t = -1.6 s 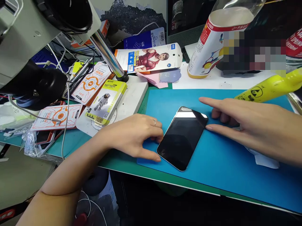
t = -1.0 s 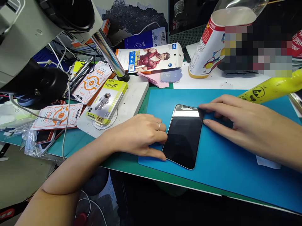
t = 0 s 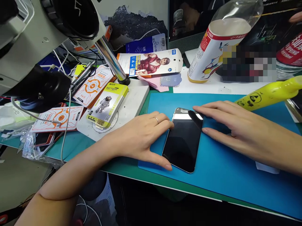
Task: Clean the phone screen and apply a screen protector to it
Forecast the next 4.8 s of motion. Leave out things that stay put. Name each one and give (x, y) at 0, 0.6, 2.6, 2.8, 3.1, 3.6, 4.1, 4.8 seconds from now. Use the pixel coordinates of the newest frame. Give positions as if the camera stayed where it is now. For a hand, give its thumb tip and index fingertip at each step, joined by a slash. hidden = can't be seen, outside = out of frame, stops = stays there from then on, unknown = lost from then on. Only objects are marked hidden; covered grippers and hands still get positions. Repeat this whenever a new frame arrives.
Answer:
smartphone with lit screen: (257, 50) (257, 50) (257, 50) (257, 50) (257, 50) (258, 45) (259, 38) (285, 18)
left hand: (175, 171)/(171, 132) (187, 179)/(192, 125) (177, 149)/(191, 124) (177, 150)/(191, 124) (177, 150)/(192, 125) (178, 150)/(193, 124) (178, 149)/(195, 124) (177, 149)/(195, 123)
right hand: (204, 127)/(188, 109) (205, 137)/(191, 112) unknown

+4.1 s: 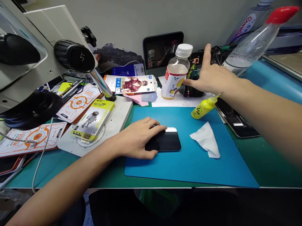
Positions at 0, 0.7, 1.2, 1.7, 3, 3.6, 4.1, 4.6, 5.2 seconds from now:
smartphone with lit screen: (197, 74) (204, 67) (198, 78) (193, 86) (195, 89) (194, 90) (192, 89) (194, 88) (199, 87)
white-capped drink bottle: (176, 74) (176, 74) (176, 74) (176, 75) (154, 77) stops
left hand: (156, 151)/(167, 130) (156, 151)/(167, 129) (157, 153)/(167, 128) (181, 78)/(166, 51) (180, 87)/(189, 74) (180, 84)/(185, 78) (179, 89)/(184, 78) (176, 89)/(181, 79) (173, 92)/(185, 78)
right hand: (180, 84)/(210, 47) (186, 81)/(218, 28) (194, 92)/(207, 52) (197, 93)/(195, 77) (197, 89)/(188, 77) (195, 96)/(192, 75) (192, 93)/(185, 73) (196, 92)/(190, 72) (209, 90)/(206, 67)

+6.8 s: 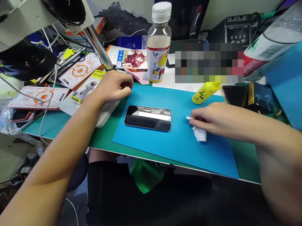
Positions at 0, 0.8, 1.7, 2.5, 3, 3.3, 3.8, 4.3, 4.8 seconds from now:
white cleaning cloth: (198, 129) (144, 107) (147, 106) (145, 105) (143, 109) (158, 116) (155, 109) (154, 107) (156, 105)
left hand: (131, 92)/(132, 92) (138, 97)/(138, 100) (132, 102)/(134, 103) (133, 104)/(135, 106) (133, 103)/(136, 106) (136, 103)/(138, 105) (134, 103)/(127, 101) (138, 107)/(131, 107) (139, 105)/(131, 105)
right hand: (187, 121)/(202, 126) (146, 125)/(140, 108) (143, 124)/(144, 109) (143, 122)/(143, 108) (145, 124)/(146, 111) (165, 128)/(156, 116) (164, 145)/(148, 110) (159, 132)/(150, 108) (158, 128)/(148, 107)

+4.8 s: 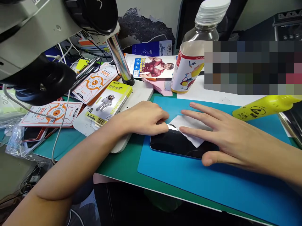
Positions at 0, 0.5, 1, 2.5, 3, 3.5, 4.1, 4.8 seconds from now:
black smartphone with dark screen: (178, 142) (177, 142) (184, 147) hidden (176, 140) (176, 140) (177, 141) (176, 138)
white cleaning cloth: (191, 129) (183, 131) (190, 138) (205, 131) (193, 140) (205, 139) (207, 149) (201, 150)
left hand: (163, 125)/(154, 125) (164, 123)/(154, 125) (173, 132)/(162, 136) unknown
right hand: (193, 158)/(175, 128) (187, 163)/(172, 128) (188, 172)/(178, 139) (213, 173)/(197, 156) (199, 163)/(183, 148) (210, 149)/(196, 145) (203, 153)/(205, 152) (213, 175)/(199, 164)

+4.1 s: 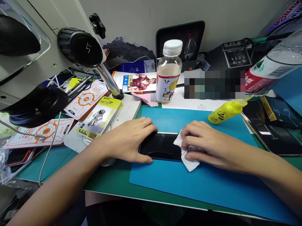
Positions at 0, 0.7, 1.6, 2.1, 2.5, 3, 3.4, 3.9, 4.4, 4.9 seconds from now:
black smartphone with dark screen: (163, 146) (162, 143) (161, 137) (161, 137) (163, 138) (162, 138) (165, 138) (162, 138) (162, 138) (158, 140)
white cleaning cloth: (188, 150) (181, 151) (178, 146) (183, 145) (190, 148) (186, 137) (187, 131) (179, 140) (177, 137) (167, 134)
left hand: (151, 158)/(154, 135) (147, 151)/(153, 131) (149, 148)/(152, 127) (149, 148)/(152, 128) (149, 149)/(152, 128) (149, 148)/(151, 128) (149, 147)/(151, 128) (149, 147)/(152, 127) (151, 149)/(151, 130) (153, 151)/(151, 132)
right hand: (184, 154)/(187, 153) (191, 172)/(182, 165) (193, 165)/(174, 153) (198, 174)/(179, 151) (197, 164)/(184, 154) (189, 140)/(179, 136) (186, 129)/(183, 130) (184, 145)/(176, 145) (178, 153)/(172, 137) (168, 152)/(161, 131)

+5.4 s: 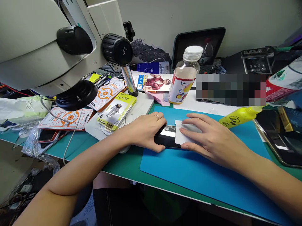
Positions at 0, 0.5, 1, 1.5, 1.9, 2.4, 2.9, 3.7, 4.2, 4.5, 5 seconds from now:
black smartphone with dark screen: (171, 137) (169, 138) (163, 136) (160, 135) (160, 135) (163, 137) (163, 136) (163, 134) (163, 132) (163, 131) (169, 133)
white cleaning cloth: (186, 133) (180, 133) (177, 136) (176, 139) (175, 138) (181, 141) (180, 139) (180, 139) (178, 137) (176, 136) (187, 138)
left hand: (163, 147)/(162, 129) (162, 146)/(162, 129) (160, 146)/(165, 128) (160, 145)/(166, 127) (159, 144)/(168, 125) (160, 145)/(170, 130) (161, 145)/(169, 124) (161, 145)/(170, 125) (160, 143)/(170, 122) (161, 144)/(170, 122) (160, 143)/(171, 119)
right hand: (182, 143)/(179, 131) (178, 148)/(173, 129) (180, 165)/(167, 131) (183, 174)/(167, 133) (179, 169)/(166, 133) (182, 165)/(168, 136) (182, 167)/(167, 135) (181, 160)/(166, 132) (180, 163)/(167, 133) (174, 163)/(167, 130) (182, 162)/(176, 132)

